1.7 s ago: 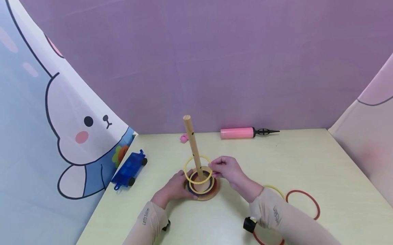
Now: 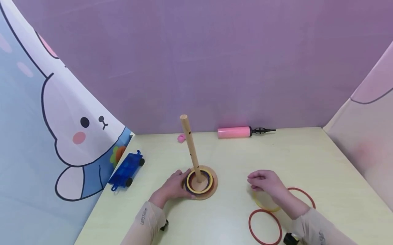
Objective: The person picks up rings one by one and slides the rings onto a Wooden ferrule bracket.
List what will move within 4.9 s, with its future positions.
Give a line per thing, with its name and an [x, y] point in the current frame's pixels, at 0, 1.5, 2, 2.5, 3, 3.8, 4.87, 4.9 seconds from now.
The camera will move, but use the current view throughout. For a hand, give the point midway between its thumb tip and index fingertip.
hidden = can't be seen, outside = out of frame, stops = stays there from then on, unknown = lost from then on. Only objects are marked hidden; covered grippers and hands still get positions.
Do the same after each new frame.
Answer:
yellow plastic ring: [267, 198] [269, 199] [263, 191] [251, 186] [237, 184] [213, 184] [187, 160] [186, 159]
right hand: [247, 180] [275, 190] [272, 185] [260, 180] [245, 176] [221, 175] [199, 151] [199, 150]

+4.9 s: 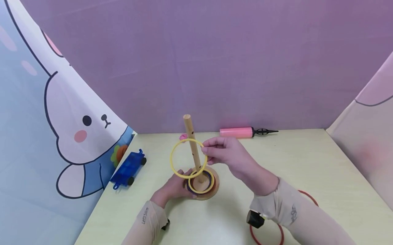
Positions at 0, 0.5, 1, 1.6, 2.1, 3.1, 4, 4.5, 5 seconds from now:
yellow plastic ring: [189, 159] [185, 135] [190, 131] [197, 155] [199, 173] [200, 180] stops
right hand: [201, 150] [201, 128] [204, 126] [208, 151] [210, 169] [211, 175] [239, 183] [260, 195] [272, 212]

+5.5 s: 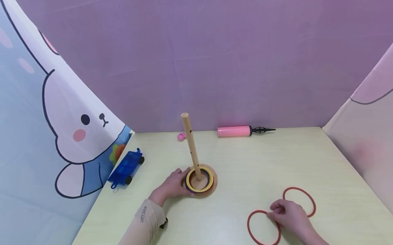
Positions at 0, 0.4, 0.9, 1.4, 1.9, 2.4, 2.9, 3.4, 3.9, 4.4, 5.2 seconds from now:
red plastic ring: [264, 228] [261, 225] [249, 215] [237, 199] [218, 193] [204, 187] [194, 175] [187, 152] [185, 131] [190, 133] [196, 168]
right hand: [269, 214] [268, 216] [257, 209] [245, 192] [228, 186] [215, 181] [205, 168] [202, 146] [200, 129] [203, 131] [206, 167]

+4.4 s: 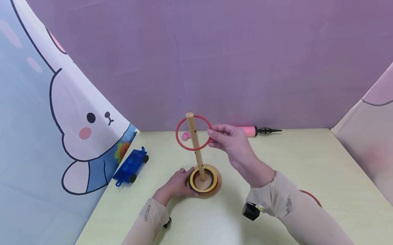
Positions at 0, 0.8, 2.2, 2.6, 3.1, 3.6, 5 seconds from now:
red plastic ring: [194, 133] [200, 168] [208, 178] stops
right hand: [208, 131] [210, 167] [249, 177] [270, 180] [295, 189] [316, 198] [311, 205]

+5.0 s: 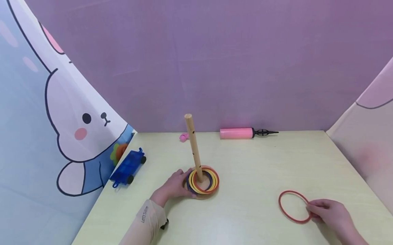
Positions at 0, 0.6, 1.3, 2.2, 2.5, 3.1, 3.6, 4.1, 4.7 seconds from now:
red plastic ring: [295, 206] [263, 198] [229, 192] [202, 180] [197, 172] [187, 146] [189, 128] [194, 143] [199, 169]
right hand: [307, 206] [273, 195] [239, 187] [213, 174] [209, 165] [202, 141] [205, 125] [207, 140] [209, 166]

